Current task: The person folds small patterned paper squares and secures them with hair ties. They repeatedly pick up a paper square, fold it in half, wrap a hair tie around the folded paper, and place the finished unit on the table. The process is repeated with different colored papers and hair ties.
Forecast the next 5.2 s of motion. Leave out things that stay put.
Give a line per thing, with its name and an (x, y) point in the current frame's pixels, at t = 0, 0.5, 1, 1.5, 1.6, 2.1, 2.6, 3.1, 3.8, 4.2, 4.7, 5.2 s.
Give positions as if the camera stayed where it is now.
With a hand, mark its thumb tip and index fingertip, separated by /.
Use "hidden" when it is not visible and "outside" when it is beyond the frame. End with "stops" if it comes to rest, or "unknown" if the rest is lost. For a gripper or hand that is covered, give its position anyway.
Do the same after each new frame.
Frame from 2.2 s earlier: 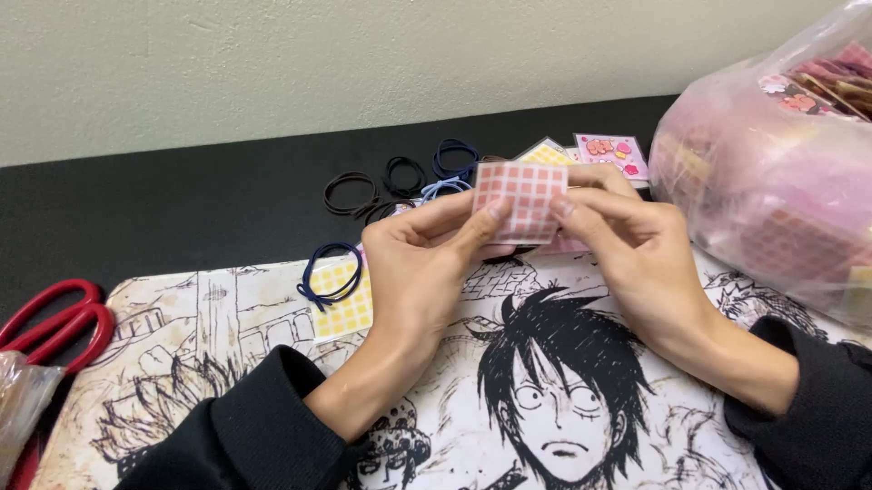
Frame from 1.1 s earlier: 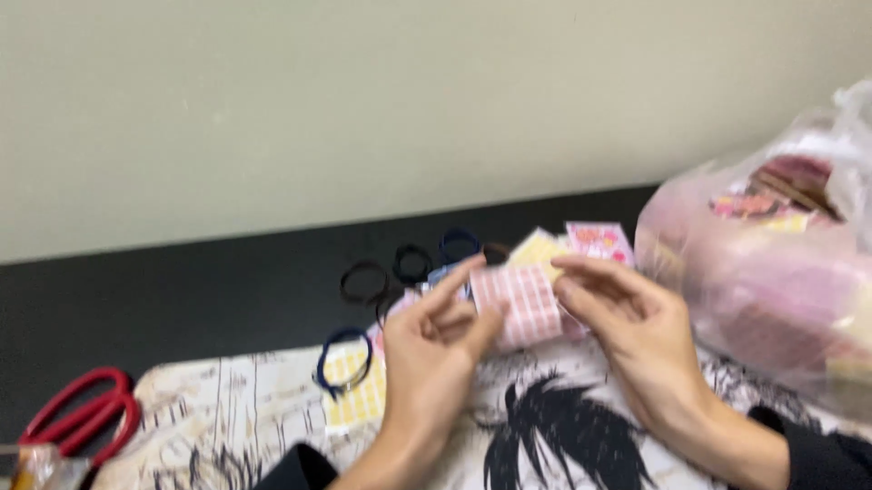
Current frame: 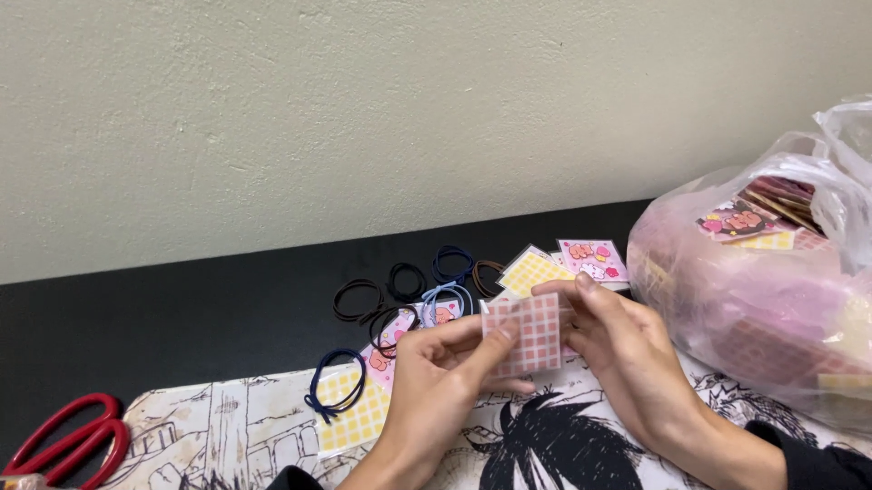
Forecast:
salmon checkered packet: (520, 335) (534, 349) (533, 349) (520, 339) (512, 330) (498, 343) (502, 330) (508, 327) (519, 339) (515, 331) (540, 336) (530, 319)
left hand: (517, 334)/(530, 312) (539, 351)/(546, 327) (538, 353)/(545, 326) (515, 329)/(530, 319) (507, 323)/(517, 307) (516, 327)/(514, 311) (500, 317)/(511, 303) (487, 315)/(494, 294) (504, 319)/(508, 305) (494, 318)/(495, 301) (527, 354)/(519, 311) (507, 337)/(489, 276)
right hand: (585, 285)/(539, 294) (545, 323)/(528, 322) (545, 322)/(531, 320) (557, 307)/(540, 301) (555, 311)/(540, 300) (533, 329)/(521, 326) (539, 314)/(532, 311) (541, 312)/(533, 303) (546, 312)/(539, 305) (538, 323)/(528, 286) (555, 315)/(541, 297) (544, 315)/(536, 274)

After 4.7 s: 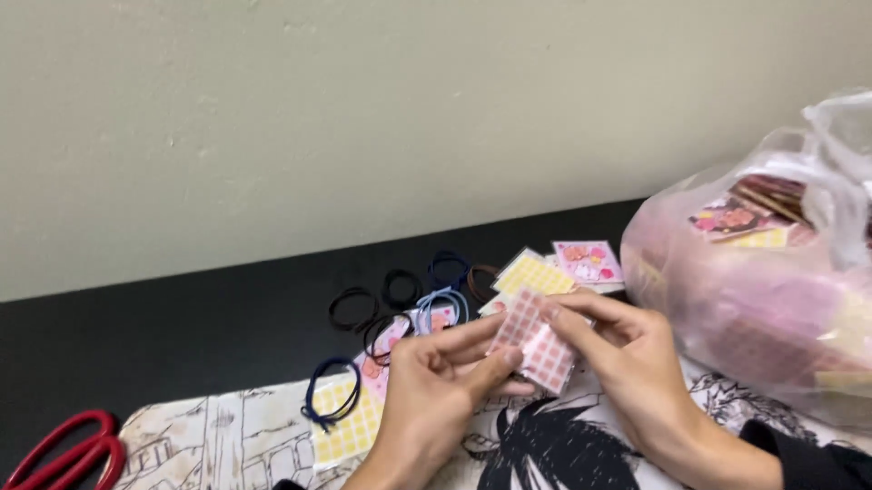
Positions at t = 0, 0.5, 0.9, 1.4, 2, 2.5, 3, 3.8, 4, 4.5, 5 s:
salmon checkered packet: (537, 340) (526, 324) (591, 309) (847, 229) (722, 221) (736, 220) stops
pink checkered packet: hidden hidden hidden hidden hidden (537, 337) (478, 316) (446, 332) (447, 336) (452, 333) (457, 323)
left hand: (523, 360)/(515, 316) (503, 343)/(484, 282) (545, 330)/(514, 256) (737, 251)/(679, 149) (602, 307)/(598, 254) (527, 309)/(527, 312) (478, 325)/(481, 315) (464, 332)/(460, 314) (466, 331)/(463, 323) (462, 328)/(466, 321) (464, 324)/(463, 319)
right hand: (552, 319)/(537, 301) (540, 320)/(531, 279) (610, 309)/(592, 295) outside/(846, 220) (762, 227)/(771, 229) (800, 167)/(774, 166) (523, 358)/(521, 345) outside outside outside outside

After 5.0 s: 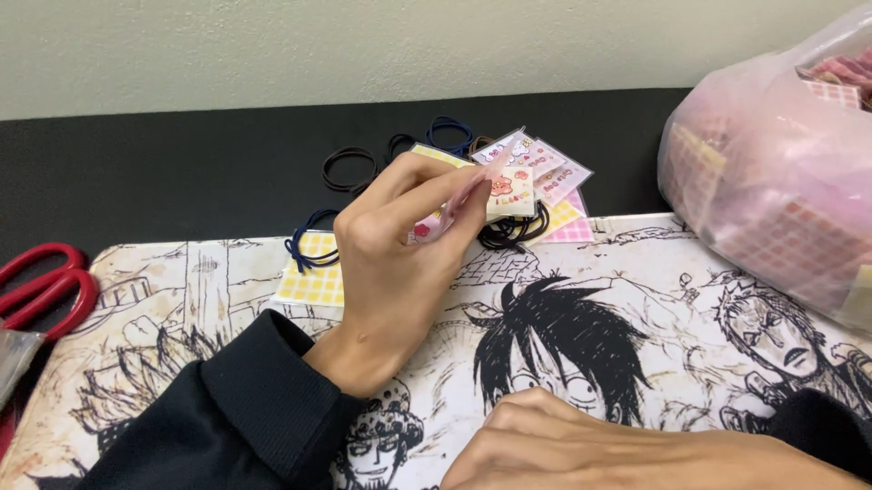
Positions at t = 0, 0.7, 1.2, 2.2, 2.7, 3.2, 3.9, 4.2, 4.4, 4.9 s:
pink checkered packet: (480, 177) (480, 167) (499, 159) (473, 177) (498, 198) (464, 166) (424, 179) (429, 179) (423, 176) (440, 185)
left hand: (486, 180)/(488, 170) (478, 168)/(485, 167) (499, 177)/(494, 157) (493, 177)/(500, 204) (505, 183)/(468, 246) (481, 188)/(504, 137) (465, 171)/(468, 149) (466, 173)/(474, 152) (460, 171)/(466, 147) (482, 178)/(483, 153)
right hand: outside (408, 471)/(362, 452) (519, 252)/(500, 244) (511, 177)/(500, 170) (523, 164)/(514, 156) (526, 160)/(514, 153) outside unknown

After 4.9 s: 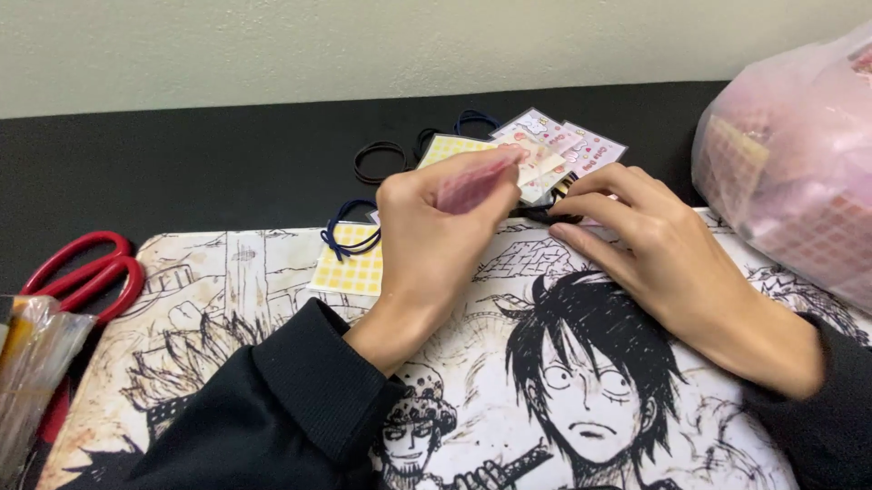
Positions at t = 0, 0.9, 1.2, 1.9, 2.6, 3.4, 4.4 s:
pink checkered packet: (476, 182) (483, 193) (482, 193) (482, 194) (478, 190) (480, 187) (492, 202)
black hair tie: (548, 212) (661, 164) (625, 169) (615, 209) (609, 300) (598, 470) (557, 270)
black knotted hair tie: hidden (605, 182) (579, 170) (565, 190) stops
left hand: (519, 175)/(520, 150) (523, 183)/(528, 159) (522, 179)/(525, 157) (520, 178)/(527, 156) (514, 186)/(523, 157) (514, 187)/(523, 155) (533, 197)/(538, 169)
right hand: (558, 238)/(555, 207) (677, 128)/(672, 148) (635, 156)/(637, 155) (593, 199)/(589, 185) (536, 318)/(539, 303) (585, 485)/outside (543, 270)/(533, 241)

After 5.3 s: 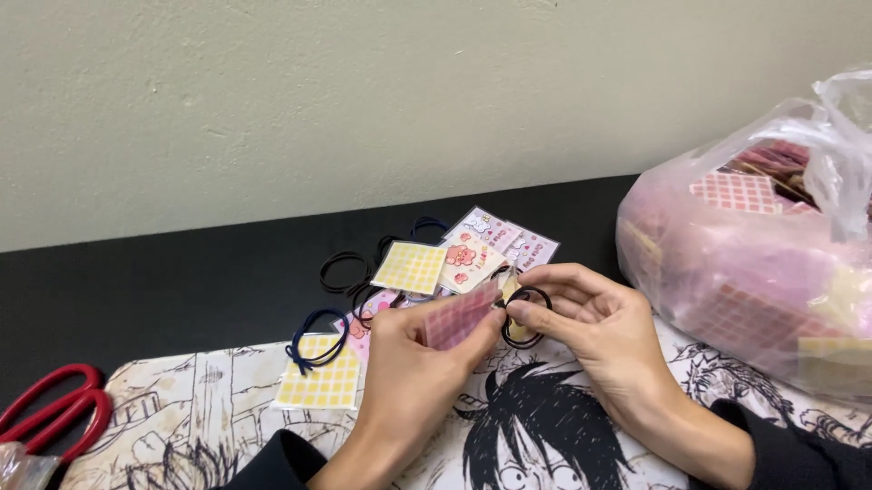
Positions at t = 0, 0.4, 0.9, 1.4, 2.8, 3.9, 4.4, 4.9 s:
pink checkered packet: (461, 314) (463, 322) (462, 315) (471, 320) (464, 249) (469, 277) (508, 311) (516, 339)
left hand: (504, 316)/(503, 288) (511, 324)/(506, 293) (515, 336)/(511, 293) (518, 338)/(512, 298) (445, 272)/(446, 258) (449, 285)/(430, 231) (511, 344)/(514, 293) (526, 344)/(529, 321)
right hand: (514, 315)/(520, 284) (511, 319)/(520, 283) (508, 309)/(507, 289) (496, 324)/(493, 310) (500, 403)/(505, 336) (498, 344)/(479, 341) (539, 292)/(531, 285) (528, 309)/(522, 296)

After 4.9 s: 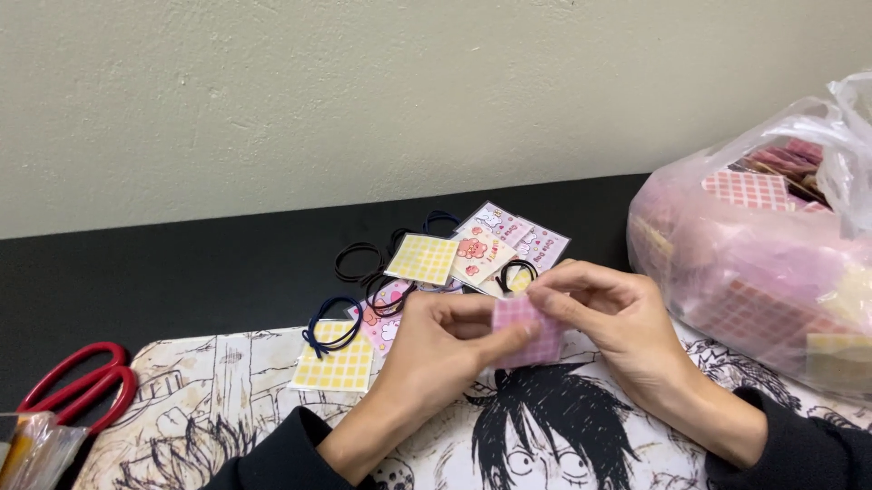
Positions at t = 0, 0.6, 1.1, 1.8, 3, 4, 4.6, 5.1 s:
pink checkered packet: (527, 329) (523, 320) (526, 322) (511, 303) (752, 193) (731, 185) (750, 178) (750, 178)
cream cartoon packet with yellow checkered back: (478, 255) (478, 255) (478, 255) (478, 255) (478, 255) (528, 273) (523, 277) (526, 303)
left hand: (538, 333)/(541, 311) (530, 327)/(532, 300) (533, 330)/(534, 307) (511, 294)/(514, 274) (502, 331)/(503, 263) (511, 301)/(530, 270) (519, 286)/(519, 254) (528, 290)/(518, 316)
right hand: (540, 300)/(534, 288) (542, 295)/(524, 295) (534, 300)/(520, 298) (542, 289)/(538, 288) (820, 163)/(795, 172) (781, 179)/(777, 189) (528, 308)/(508, 268) (529, 313)/(519, 275)

